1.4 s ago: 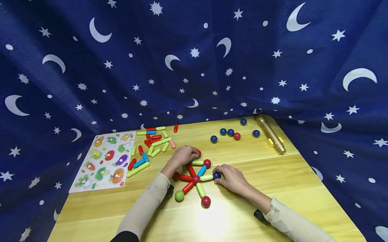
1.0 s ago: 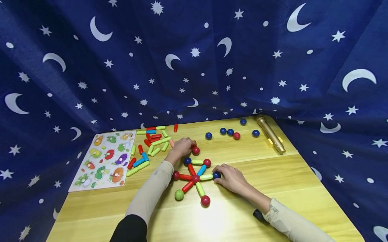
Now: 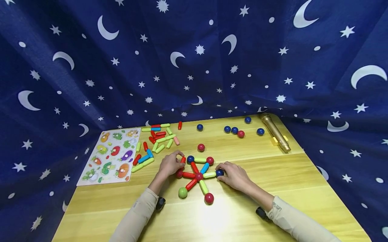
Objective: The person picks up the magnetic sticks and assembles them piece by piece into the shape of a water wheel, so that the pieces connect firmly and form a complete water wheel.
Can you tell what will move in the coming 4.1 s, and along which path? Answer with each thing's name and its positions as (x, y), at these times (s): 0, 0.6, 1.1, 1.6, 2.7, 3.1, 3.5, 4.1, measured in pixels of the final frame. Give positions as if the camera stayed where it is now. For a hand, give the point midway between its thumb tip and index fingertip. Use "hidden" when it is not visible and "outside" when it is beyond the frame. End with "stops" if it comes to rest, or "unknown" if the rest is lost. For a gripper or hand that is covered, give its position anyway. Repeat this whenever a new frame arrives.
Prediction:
light green magnetic stick: (200, 160) (200, 160) (205, 159) (210, 163) (213, 165) (213, 164) (213, 165) (216, 168)
long red magnetic stick: (183, 161) (186, 166) (190, 160) (193, 162) (196, 161) (197, 161) (198, 162) (203, 159)
pink magnetic stick: (176, 141) (176, 141) (176, 141) (176, 141) (179, 156) (180, 166) (183, 172) (188, 159)

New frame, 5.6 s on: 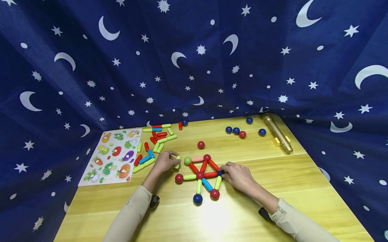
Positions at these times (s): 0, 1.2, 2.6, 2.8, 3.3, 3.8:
magnetic stick-and-ball wheel: (200, 175) (201, 173) (205, 170) (205, 169) stops
long red magnetic stick: (213, 165) (216, 165) (222, 170) stops
pink magnetic stick: (198, 159) (202, 157) (212, 157) (213, 157) (216, 156) (216, 155)
light green magnetic stick: (178, 162) (187, 164) (196, 157) (196, 157) (199, 154) (200, 153)
light green magnetic stick: (160, 148) (160, 148) (183, 172) (184, 173) (188, 172) (189, 167)
left hand: (183, 159) (181, 154) (187, 168) (188, 171) (190, 162) (196, 159)
right hand: (224, 175) (224, 178) (227, 184) stops

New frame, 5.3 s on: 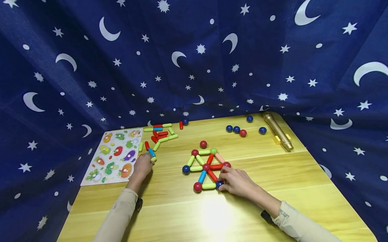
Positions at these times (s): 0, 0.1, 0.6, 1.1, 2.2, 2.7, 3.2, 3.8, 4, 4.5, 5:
magnetic stick-and-ball wheel: (206, 167) (206, 167) (206, 168) (206, 167) (207, 167) (206, 167) (204, 172) (206, 173) (205, 173) (203, 175) (204, 175)
light green magnetic stick: (209, 186) (209, 186) (209, 186) (209, 187) (209, 186) (208, 186) (211, 191) (220, 187) stops
long red magnetic stick: hidden hidden hidden hidden hidden hidden (222, 176) (223, 168) (222, 168) stops
pink magnetic stick: (219, 158) (220, 158) (219, 158) (219, 158) (221, 158) (220, 158) (215, 160) (210, 157) (209, 157) stops
light green magnetic stick: (204, 152) (204, 152) (204, 152) (204, 152) (206, 151) (205, 151) (199, 157) (194, 160) (193, 161) hidden hidden
light green magnetic stick: (190, 161) (190, 161) (191, 161) (190, 160) (192, 160) (191, 160) (187, 168) (188, 176) (187, 177) hidden hidden
light green magnetic stick: (153, 159) (153, 159) (159, 158) (187, 176) (192, 177) (192, 177) (192, 185) (201, 191) stops
light green magnetic stick: (140, 167) (140, 167) (140, 167) (140, 167) (140, 167) (140, 167) (140, 167) (143, 166) (162, 160) (202, 167) (203, 168)
left hand: (155, 163) (155, 163) (166, 161) (189, 177) (196, 180) (189, 170) (178, 176) (148, 168) (167, 163) (208, 169) (209, 171)
right hand: (223, 189) (223, 189) (223, 189) (223, 188) (223, 188) (222, 188) (224, 190) (230, 181) (229, 181) (227, 181) (225, 183)

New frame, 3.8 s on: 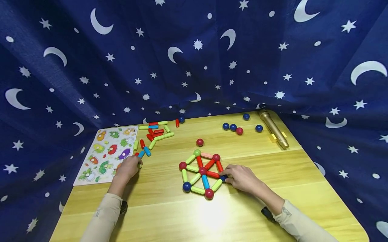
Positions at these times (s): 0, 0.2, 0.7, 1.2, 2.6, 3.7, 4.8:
light green magnetic stick: (139, 165) (158, 159) (200, 167) stops
red magnetic ball: (200, 143) (200, 143) (200, 143) (200, 143) (202, 140) (200, 162) (201, 161)
left hand: (144, 167) (163, 162) (205, 168) (205, 170) (209, 142) (202, 162) (150, 146)

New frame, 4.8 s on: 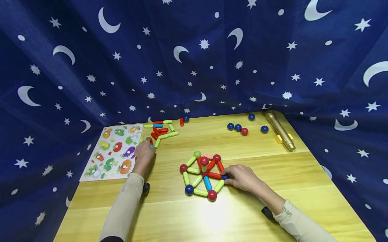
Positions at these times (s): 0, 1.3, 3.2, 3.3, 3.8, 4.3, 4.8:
light blue magnetic stick: (153, 147) (195, 156) stops
short red magnetic stick: (150, 141) (156, 144) (183, 164) stops
dark blue magnetic ball: (264, 129) (264, 129) (264, 129) (264, 129) (263, 130) (243, 126) (185, 148)
left hand: (155, 145) (167, 146) (190, 168) stops

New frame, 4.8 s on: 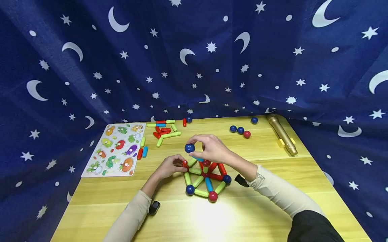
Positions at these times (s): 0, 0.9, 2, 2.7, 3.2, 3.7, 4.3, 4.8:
light green magnetic stick: (220, 188) (220, 187) (211, 193) stops
long red magnetic stick: (222, 169) (222, 171) (223, 177) stops
light green magnetic stick: (187, 179) (187, 179) (187, 168) (189, 168) hidden hidden hidden (187, 167)
light green magnetic stick: (201, 193) (201, 193) (191, 186) stops
short red magnetic stick: (185, 164) (185, 165) (190, 157) stops
dark blue magnetic ball: (190, 148) (185, 159) (190, 150) stops
light blue magnetic stick: (145, 151) (145, 151) (145, 151) (151, 149) (196, 169) stops
right hand: (193, 151) (190, 157) (228, 170) (231, 174) stops

